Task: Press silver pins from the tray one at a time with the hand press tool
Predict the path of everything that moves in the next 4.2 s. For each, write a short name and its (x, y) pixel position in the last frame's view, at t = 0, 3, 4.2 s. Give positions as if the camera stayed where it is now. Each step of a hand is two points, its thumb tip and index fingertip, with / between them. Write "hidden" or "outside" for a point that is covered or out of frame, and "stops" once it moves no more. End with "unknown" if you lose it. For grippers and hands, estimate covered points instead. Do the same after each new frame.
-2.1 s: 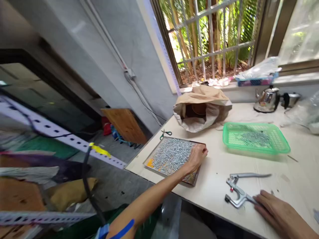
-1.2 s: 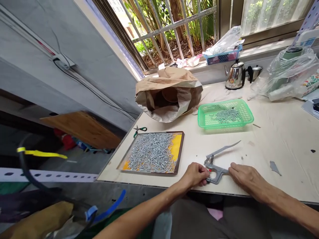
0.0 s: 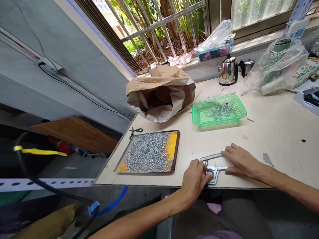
silver hand press pliers: (216, 169) (213, 161) (213, 164)
left hand: (210, 174)/(207, 169) (166, 146)/(169, 148) (203, 169)/(204, 172)
right hand: (226, 171)/(222, 157) (222, 162)/(219, 162) (228, 164)/(225, 171)

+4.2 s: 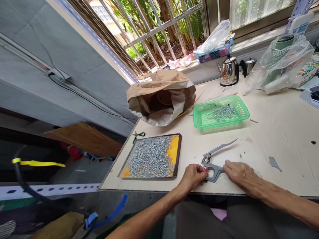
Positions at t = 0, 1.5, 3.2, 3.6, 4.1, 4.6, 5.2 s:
silver hand press pliers: (216, 169) (218, 177) (211, 169) (206, 170) (210, 170) (212, 169) (212, 172)
small silver pin: (207, 171) (208, 181) hidden hidden hidden hidden hidden
small silver pin: hidden hidden hidden hidden hidden (194, 165) (203, 176)
left hand: (206, 174)/(207, 176) (208, 183)/(204, 189) (238, 180)/(241, 175) (182, 166)/(186, 165) (168, 145)/(170, 148) (192, 166)/(194, 168) (203, 178)/(203, 181)
right hand: (232, 169)/(229, 176) (230, 179)/(218, 155) (206, 166)/(205, 171) (197, 164)/(198, 170) (220, 145)/(219, 144) (226, 169)/(227, 176) (228, 172)/(229, 181)

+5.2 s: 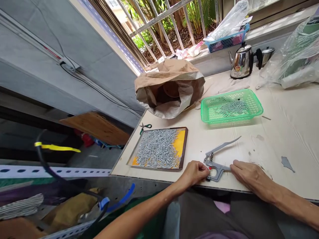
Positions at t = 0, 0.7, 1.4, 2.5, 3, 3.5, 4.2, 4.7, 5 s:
silver hand press pliers: (219, 167) (219, 171) (228, 163) (216, 164) (220, 161) (224, 158) (227, 160) stops
left hand: (208, 172)/(209, 176) (213, 178)/(208, 182) (235, 172)/(233, 153) (248, 185)/(251, 180) (174, 158)/(178, 155) (172, 144)/(175, 144) (174, 135)/(177, 137) (202, 162)/(205, 165) (205, 162)/(207, 163)
right hand: (236, 169)/(236, 178) (232, 170)/(224, 148) (235, 168)/(232, 156) (208, 162)/(218, 165) (213, 161)/(212, 164) (211, 158)/(214, 163) (232, 143)/(227, 137) (246, 164)/(242, 165) (245, 160)/(245, 168)

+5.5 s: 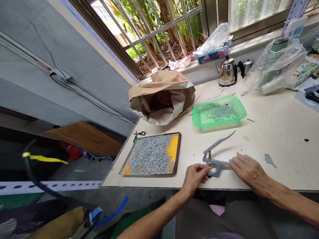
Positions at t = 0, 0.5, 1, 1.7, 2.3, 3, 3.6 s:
silver hand press pliers: (218, 163) (217, 166) (216, 168) (221, 165) (225, 161) (210, 165) (211, 160)
small silver pin: (208, 167) (208, 172) (207, 174) hidden hidden hidden hidden
left hand: (211, 167)/(209, 169) (208, 174)/(207, 177) (207, 175)/(205, 179) (221, 173)/(221, 156) (225, 162)/(223, 160) (232, 177)/(238, 171) (236, 176)/(237, 172)
right hand: (236, 161)/(232, 168) (232, 163)/(232, 170) (229, 172)/(221, 145) (231, 171)/(226, 157) (232, 161)/(230, 160) (206, 162)/(205, 167) (200, 163)/(201, 169)

